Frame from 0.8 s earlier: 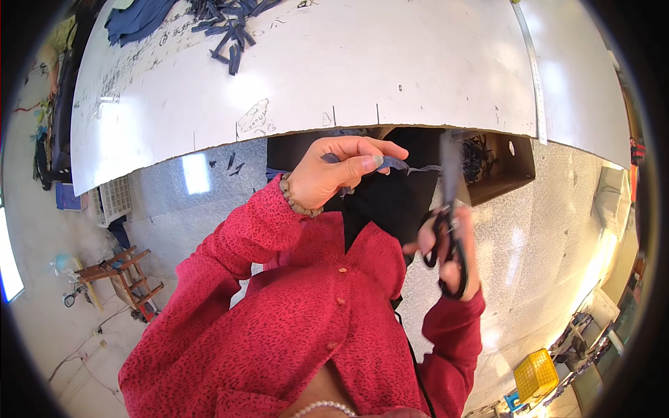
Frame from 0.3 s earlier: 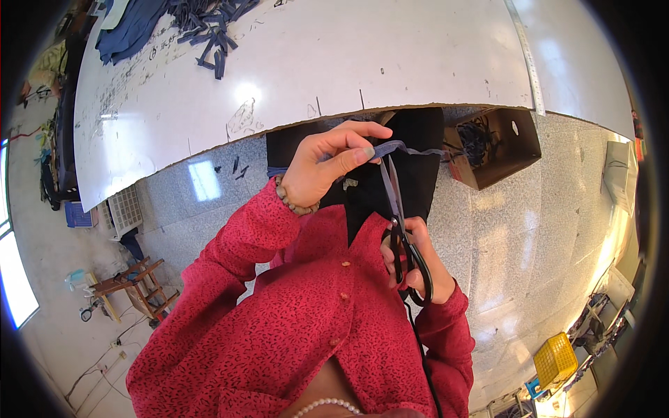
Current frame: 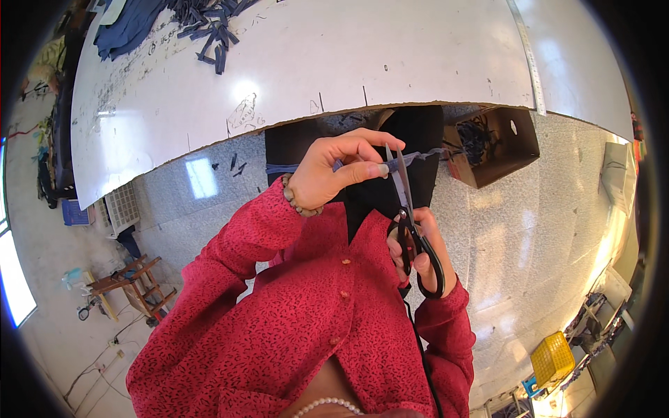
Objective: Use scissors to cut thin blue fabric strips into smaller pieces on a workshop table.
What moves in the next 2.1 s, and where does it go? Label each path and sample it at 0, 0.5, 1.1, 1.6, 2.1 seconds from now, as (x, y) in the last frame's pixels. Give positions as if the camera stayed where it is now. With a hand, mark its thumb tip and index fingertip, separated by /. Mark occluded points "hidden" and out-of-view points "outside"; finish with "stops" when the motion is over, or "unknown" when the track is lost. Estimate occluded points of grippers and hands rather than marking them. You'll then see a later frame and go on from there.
black-handled scissors: (409, 219) (413, 218) (421, 217) (434, 204) (453, 54)
thin blue fabric strip: (394, 164) (398, 167) (402, 166) (390, 161) (381, 147)
left hand: (378, 169)/(379, 175) (389, 181)/(383, 185) (390, 177)/(389, 177) (380, 170)/(381, 174) (373, 158)/(378, 157)
right hand: (424, 263)/(398, 220) (438, 260)/(403, 223) (441, 262)/(412, 219) (443, 246)/(431, 203) (464, 80)/(476, 58)

